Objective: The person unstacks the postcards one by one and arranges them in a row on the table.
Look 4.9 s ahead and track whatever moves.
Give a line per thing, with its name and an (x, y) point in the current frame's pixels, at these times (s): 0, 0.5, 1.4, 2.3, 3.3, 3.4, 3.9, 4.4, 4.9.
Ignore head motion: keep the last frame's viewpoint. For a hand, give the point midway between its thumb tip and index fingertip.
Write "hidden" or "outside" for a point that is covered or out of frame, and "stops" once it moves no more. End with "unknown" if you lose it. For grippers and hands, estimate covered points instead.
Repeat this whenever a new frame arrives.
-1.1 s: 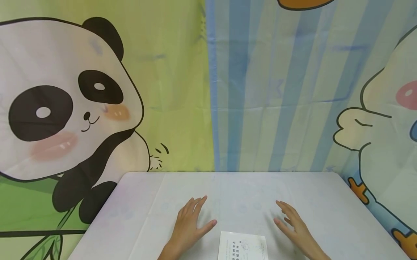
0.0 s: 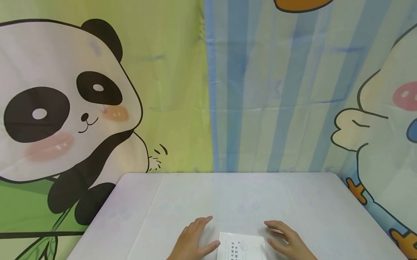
white postcard with small dark text: (242, 248) (242, 248) (242, 248) (240, 248) (241, 247) (241, 247) (240, 244) (241, 242) (244, 238)
left hand: (214, 230) (218, 245) (218, 253) (218, 252) (218, 250) (218, 250) (216, 247) (217, 244) (221, 240)
right hand: (266, 232) (264, 239) (262, 247) (261, 247) (263, 243) (262, 243) (263, 241) (264, 238) (268, 234)

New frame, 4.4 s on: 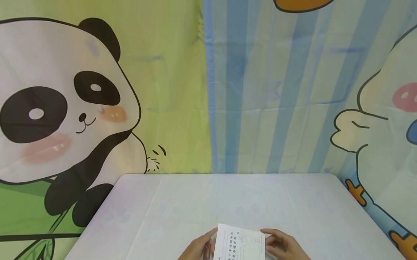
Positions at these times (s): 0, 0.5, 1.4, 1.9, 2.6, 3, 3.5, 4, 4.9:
white postcard with small dark text: (240, 244) (243, 240) (249, 225) (255, 219) (262, 214) (265, 212) (268, 206) (273, 206) (282, 204)
left hand: (216, 247) (220, 242) (227, 229) (233, 224) (241, 217) (245, 215) (249, 210) (252, 210) (260, 209)
right hand: (263, 240) (267, 236) (271, 225) (273, 223) (280, 219) (283, 217) (286, 213) (290, 212) (300, 212)

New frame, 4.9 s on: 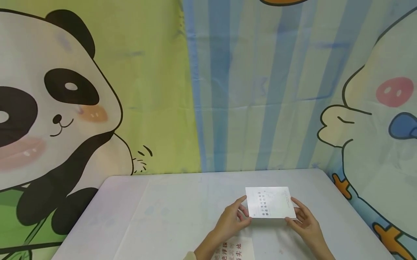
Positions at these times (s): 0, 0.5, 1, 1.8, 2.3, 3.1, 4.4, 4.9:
white postcard with small dark text: (270, 202) (273, 203) (279, 204) (283, 206) (285, 205) (290, 205) (288, 209) (288, 209)
left hand: (248, 208) (252, 209) (258, 211) (264, 211) (265, 211) (270, 211) (270, 214) (271, 217)
right hand: (287, 210) (291, 210) (300, 208) (307, 214) (310, 215) (314, 218) (311, 218) (314, 216)

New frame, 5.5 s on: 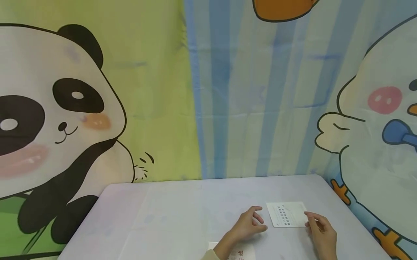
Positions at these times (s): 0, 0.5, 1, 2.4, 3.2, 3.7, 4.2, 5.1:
cream postcard with red characters: (238, 254) (238, 254) (238, 254) (232, 254) (231, 253) (232, 252) (230, 250) (233, 240)
left hand: (264, 219) (254, 220) (240, 224) unknown
right hand: (310, 215) (282, 221) (256, 247) (250, 256) (251, 255) (253, 257) (253, 252) (257, 235)

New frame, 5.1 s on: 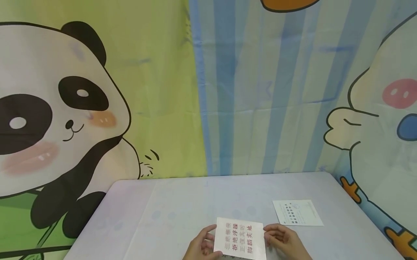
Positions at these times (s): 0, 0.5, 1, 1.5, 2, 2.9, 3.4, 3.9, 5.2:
cream postcard with red characters: (240, 239) (245, 225) (249, 218) (255, 209) (255, 209) (255, 213) stops
left hand: (218, 240) (224, 228) (230, 220) (236, 214) (237, 214) (236, 218) (236, 219) (236, 220) (236, 216)
right hand: (264, 233) (266, 228) (269, 224) (274, 220) (274, 218) (276, 224) (276, 224) (276, 224) (276, 221)

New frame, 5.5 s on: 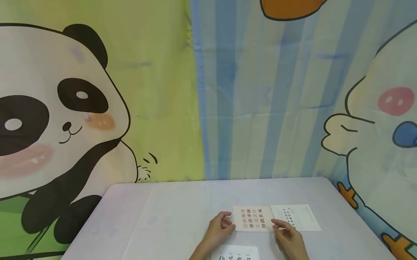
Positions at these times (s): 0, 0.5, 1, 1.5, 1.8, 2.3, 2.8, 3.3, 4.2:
left hand: (233, 222) (227, 226) (218, 232) (212, 244) (210, 253) (214, 259) (214, 259) (213, 259) (211, 255)
right hand: (273, 227) (266, 233) (262, 238) (258, 246) (255, 253) (255, 257) (255, 253) (255, 254) (255, 246)

